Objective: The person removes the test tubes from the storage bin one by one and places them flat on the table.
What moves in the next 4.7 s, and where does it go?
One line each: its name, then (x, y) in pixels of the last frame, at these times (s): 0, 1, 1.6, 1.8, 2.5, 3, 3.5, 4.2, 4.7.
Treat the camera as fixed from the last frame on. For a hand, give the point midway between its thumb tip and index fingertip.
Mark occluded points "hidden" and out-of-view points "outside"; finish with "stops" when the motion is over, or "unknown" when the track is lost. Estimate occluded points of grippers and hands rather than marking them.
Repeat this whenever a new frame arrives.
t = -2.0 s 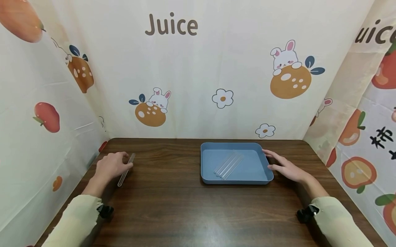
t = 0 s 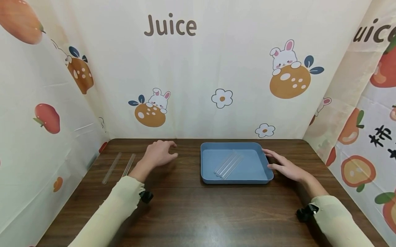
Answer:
left hand: (176, 151) (203, 149) (215, 147) (218, 147) (226, 152) (227, 156) stops

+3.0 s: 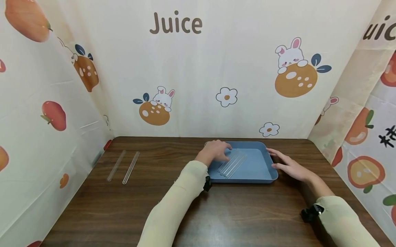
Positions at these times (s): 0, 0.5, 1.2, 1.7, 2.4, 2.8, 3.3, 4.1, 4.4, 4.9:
clear glass test tube: (228, 162) (225, 161) (225, 161) (225, 159) (225, 156) (223, 156) (219, 155) (202, 154) (195, 154) (183, 156)
left hand: (231, 155) (229, 158) (229, 158) (229, 157) (230, 154) (228, 154) (223, 152) (205, 150) (198, 150) (185, 152)

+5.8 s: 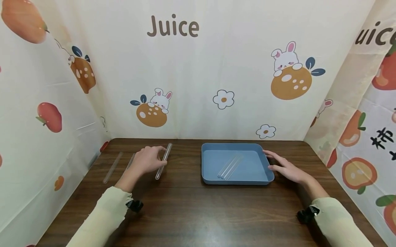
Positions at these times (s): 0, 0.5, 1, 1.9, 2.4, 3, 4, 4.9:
clear glass test tube: (164, 161) (153, 165) (148, 167) (144, 171) (143, 170) stops
left hand: (165, 157) (154, 161) (148, 163) (144, 167) (143, 166) (142, 166) (144, 162) (163, 157)

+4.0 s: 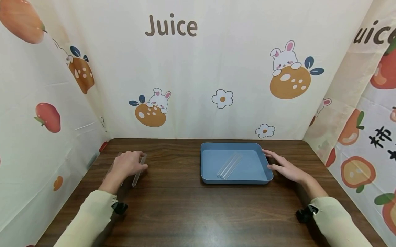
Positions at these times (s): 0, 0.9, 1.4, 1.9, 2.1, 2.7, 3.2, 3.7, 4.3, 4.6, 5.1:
left hand: (143, 162) (162, 156) (177, 152) (192, 151) (198, 151) (212, 148) (221, 150) (228, 154) (230, 158) stops

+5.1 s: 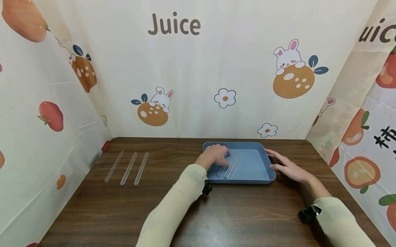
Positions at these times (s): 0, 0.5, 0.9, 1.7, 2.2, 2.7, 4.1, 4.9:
clear glass test tube: (226, 164) (225, 163) (225, 160) (222, 160) (219, 159) (215, 158) (190, 161) (170, 164)
left hand: (231, 160) (230, 159) (230, 156) (227, 156) (223, 155) (219, 154) (192, 157) (172, 159)

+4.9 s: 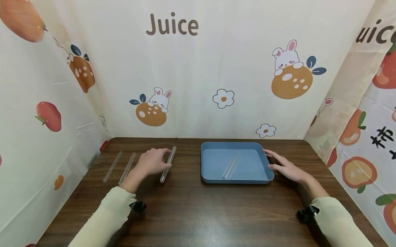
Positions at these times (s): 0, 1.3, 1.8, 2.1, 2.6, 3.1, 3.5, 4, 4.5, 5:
clear glass test tube: (168, 165) (154, 169) stops
left hand: (170, 159) (154, 165) (154, 165) (154, 166) (154, 166) (153, 165) (152, 164) (152, 165) (155, 162) (166, 159)

